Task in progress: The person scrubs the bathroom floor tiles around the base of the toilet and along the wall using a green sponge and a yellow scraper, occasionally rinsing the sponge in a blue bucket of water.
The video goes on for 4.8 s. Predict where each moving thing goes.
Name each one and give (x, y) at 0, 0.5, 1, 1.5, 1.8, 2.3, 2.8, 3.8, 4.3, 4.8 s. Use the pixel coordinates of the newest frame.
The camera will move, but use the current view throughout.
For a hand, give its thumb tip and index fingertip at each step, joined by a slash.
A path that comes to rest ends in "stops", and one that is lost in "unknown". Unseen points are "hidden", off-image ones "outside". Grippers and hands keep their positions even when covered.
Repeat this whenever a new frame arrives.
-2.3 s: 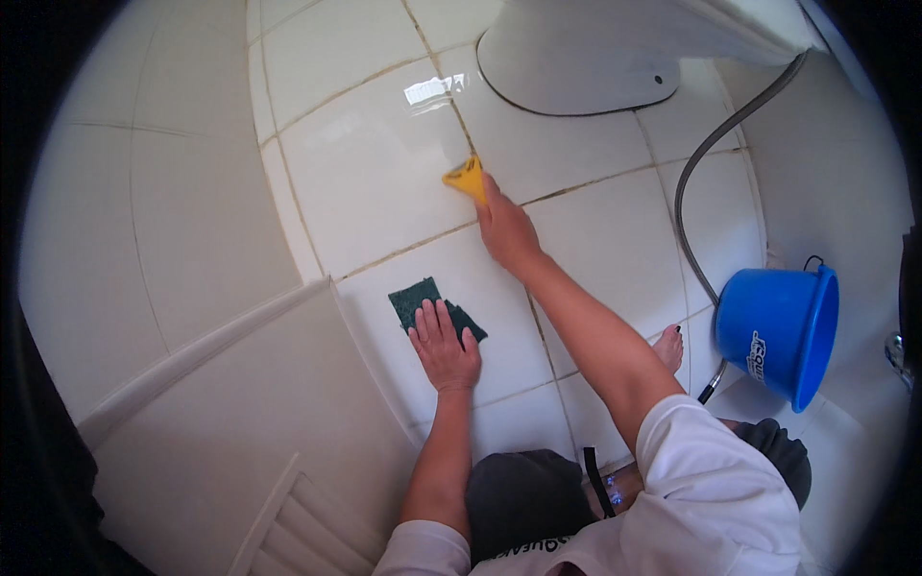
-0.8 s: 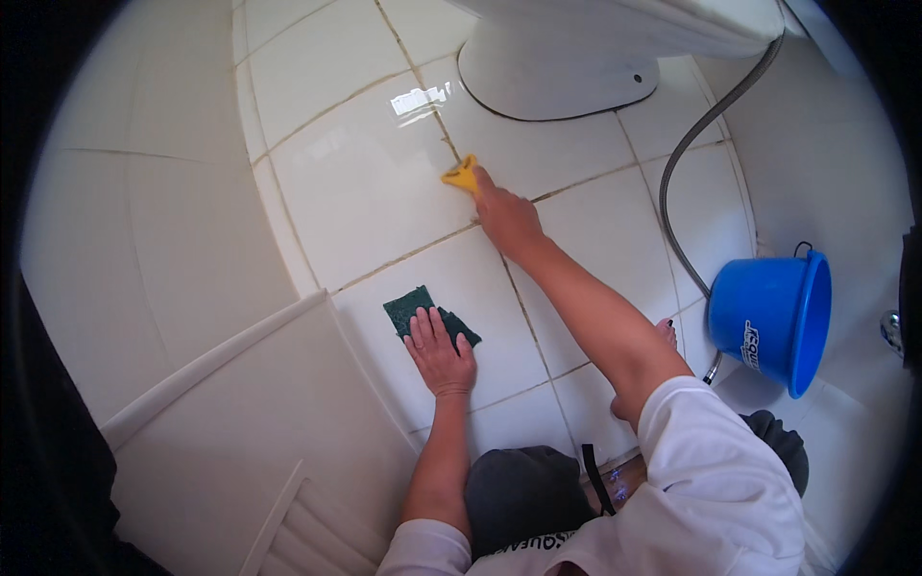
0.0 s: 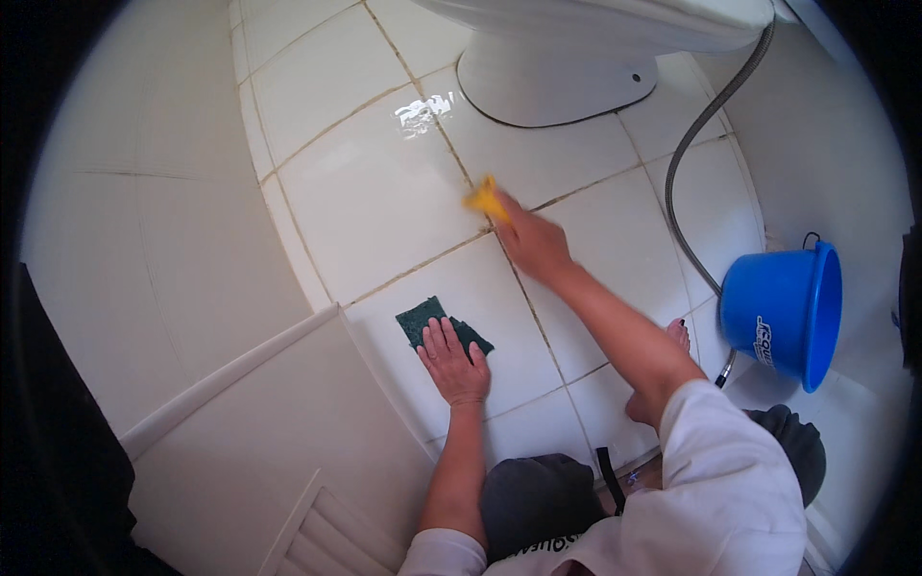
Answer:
yellow scraper: (490, 203) (492, 265) (451, 194) (452, 190) (458, 166) (461, 173) (457, 186) (502, 155) (627, 241) (617, 239)
green scouring pads: (439, 327) (441, 326) (443, 325) (444, 325) (446, 322) (445, 323) (444, 325) (442, 325) (552, 224) (494, 221)
right hand: (500, 222)/(500, 190) (506, 283)/(500, 254) (463, 195)/(432, 168) (471, 234)/(461, 209) (469, 223)/(462, 200) (472, 230)/(465, 205) (474, 227)/(464, 203) (492, 200)/(498, 173) (610, 260)/(622, 235) (619, 257)/(626, 241)

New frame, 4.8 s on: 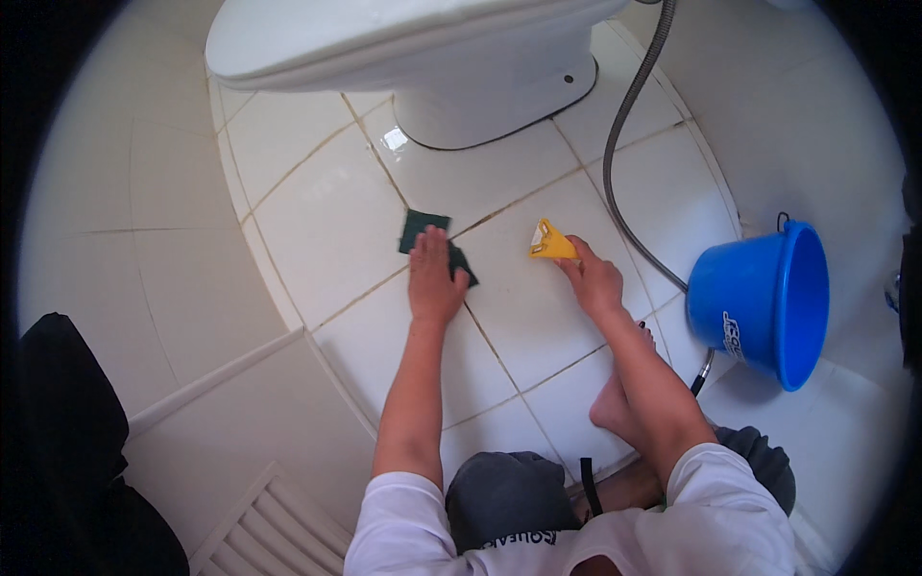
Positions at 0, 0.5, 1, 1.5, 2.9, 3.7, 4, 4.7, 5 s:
yellow scraper: (558, 246) (574, 259) (567, 292) (596, 290) (541, 288) (384, 202) (379, 157) (372, 146) (369, 139)
green scouring pads: (435, 245) (523, 208) (416, 256) (463, 234) (401, 309) (353, 317) (356, 313) stops
left hand: (448, 269)/(425, 231) (535, 243)/(526, 202) (457, 274)/(441, 239) (505, 258)/(492, 227) (417, 319)/(386, 301) (377, 316)/(345, 310) (380, 317)/(347, 308) unknown
right hand: (560, 264)/(569, 246) (569, 269)/(584, 248) (561, 287)/(574, 262) (587, 286)/(599, 271) (539, 309)/(555, 275) (391, 211)/(396, 180) (385, 167)/(392, 143) (376, 153)/(376, 131) (373, 146)/(376, 124)

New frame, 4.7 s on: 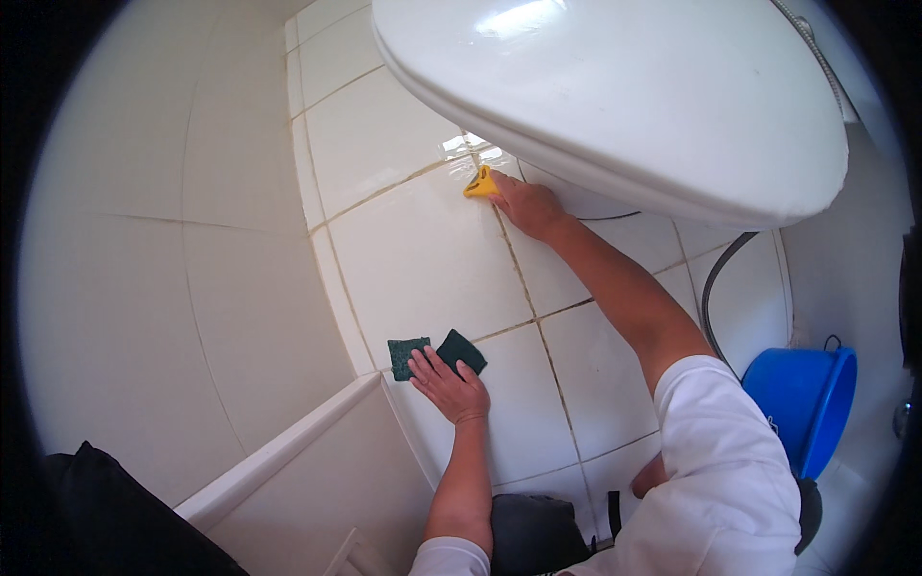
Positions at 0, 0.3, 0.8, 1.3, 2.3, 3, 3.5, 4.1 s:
yellow scraper: (484, 184) (481, 175) (476, 177) (470, 182) (459, 182) (472, 178) (472, 175) (468, 190)
right hand: (489, 194)/(490, 168) (486, 185)/(490, 160) (481, 183)/(487, 157) (472, 180)/(479, 155) (470, 178)/(482, 153) (477, 182)/(487, 158) (478, 181)/(487, 159) (474, 194)/(478, 170)

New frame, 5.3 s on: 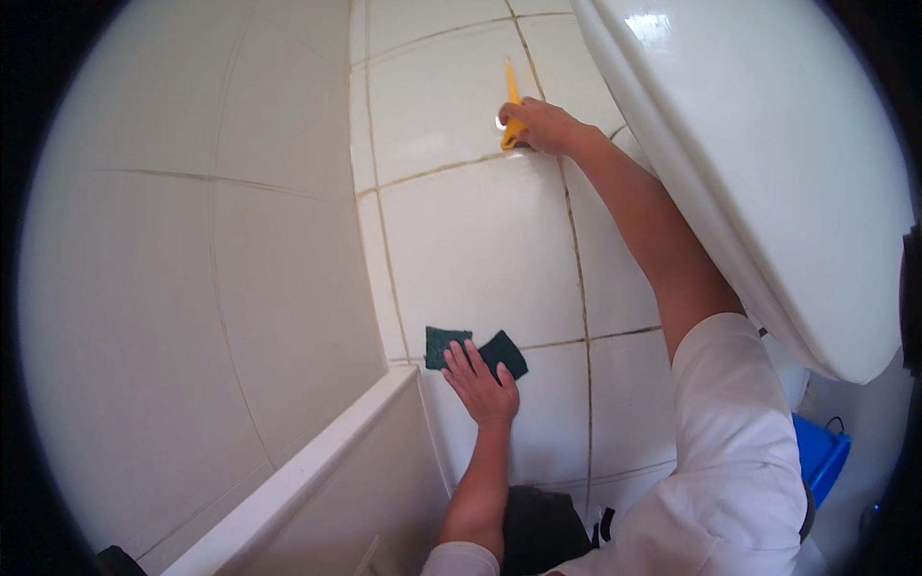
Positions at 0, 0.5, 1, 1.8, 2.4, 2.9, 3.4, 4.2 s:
yellow scraper: (513, 109) (494, 111) (477, 128) (404, 121) (374, 155) (398, 253) (364, 272) (363, 250)
green scouring pads: (475, 351) (474, 354) (474, 356) (471, 359) (469, 361) (467, 362) (437, 358) (432, 361)
right hand: (518, 137)/(506, 123) (496, 133)/(487, 118) (484, 144)/(471, 128) (403, 154)/(395, 143) (375, 187)/(364, 165) (376, 248)/(395, 231) (351, 263)/(356, 266) (350, 238)/(365, 250)

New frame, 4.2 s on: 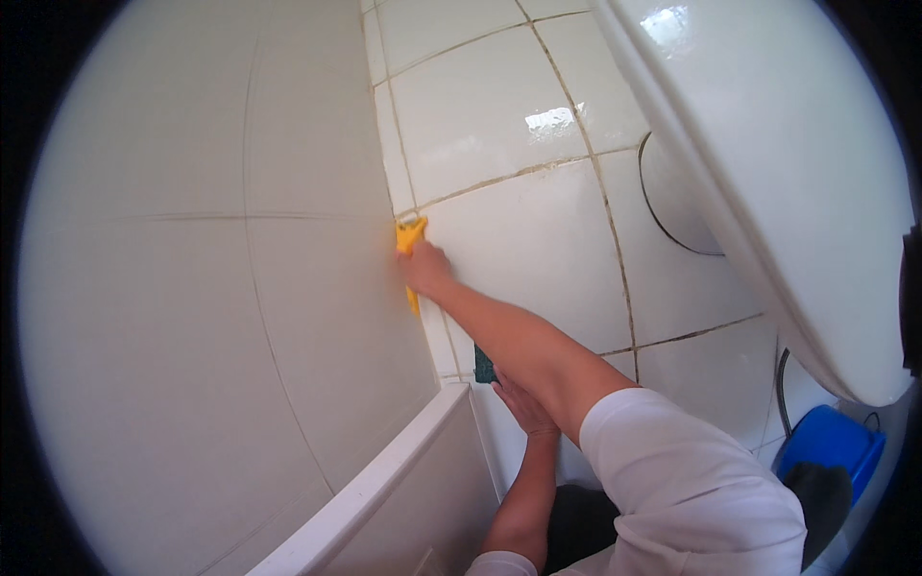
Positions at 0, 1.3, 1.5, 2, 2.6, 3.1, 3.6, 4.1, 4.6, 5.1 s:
yellow scraper: (411, 259) (769, 484) (771, 534) outside outside hidden hidden hidden hidden hidden
green scouring pads: (486, 366) hidden hidden hidden (552, 400) (532, 395) (536, 392) (550, 386) (525, 414) (539, 412)
black bidet sprayer with metal hose: hidden hidden (748, 544) (748, 544) (748, 544) (748, 544) (752, 512) (719, 568) (656, 524) (712, 495)
left hand: (554, 377)/(518, 358) (560, 343)/(520, 326) (554, 334)/(513, 315) (639, 407)/(632, 373) (559, 410)/(544, 380) (529, 411)/(514, 386) (533, 407)/(519, 386) (540, 393)/(530, 375) (585, 420)/(571, 391) (599, 404)/(554, 401)
right hand: (397, 249)/(413, 259) (767, 488)/(758, 484) (759, 549)/(753, 544) outside outside (760, 503)/(767, 498) (758, 484)/(763, 478) (715, 529)/(727, 508) (637, 517)/(661, 488) (692, 483)/(705, 464)

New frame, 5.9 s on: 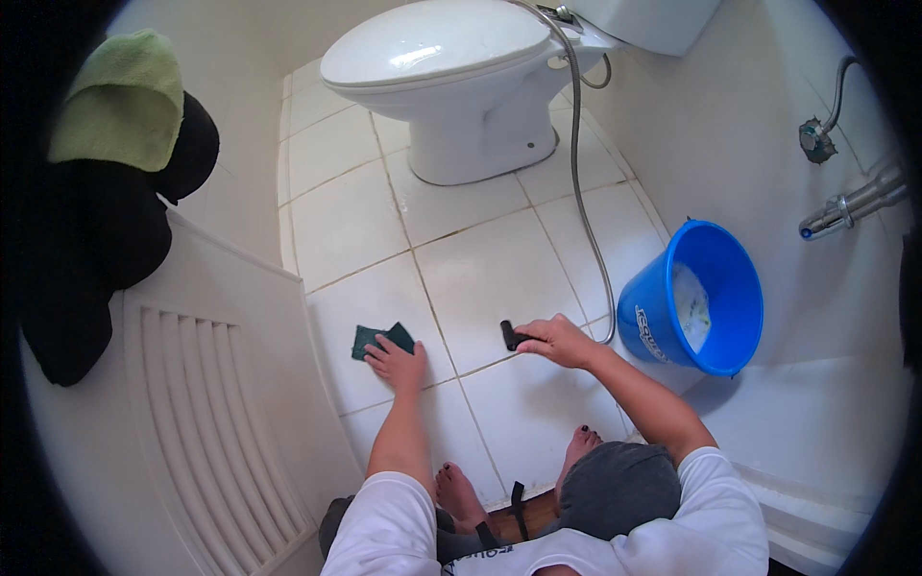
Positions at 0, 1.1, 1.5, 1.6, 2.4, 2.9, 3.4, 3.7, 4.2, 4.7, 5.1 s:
green scouring pads: (383, 343) (416, 339) stops
black bidet sprayer with metal hose: (517, 337) (480, 368) (474, 384) (475, 364) (461, 404) (457, 390) (461, 381) (461, 378) (467, 379) (527, 329) (558, 300)
left hand: (420, 344)/(375, 335) (454, 355)/(412, 331) unknown
right hand: (520, 352)/(517, 335) (490, 386)/(483, 367) (490, 403)/(478, 382) (487, 386)/(477, 364) (480, 420)/(464, 398) (476, 410)/(459, 385) (476, 400)/(465, 374) (475, 399)/(465, 372) (479, 398)/(470, 370) (524, 343)/(528, 328) (551, 314)/(559, 299)

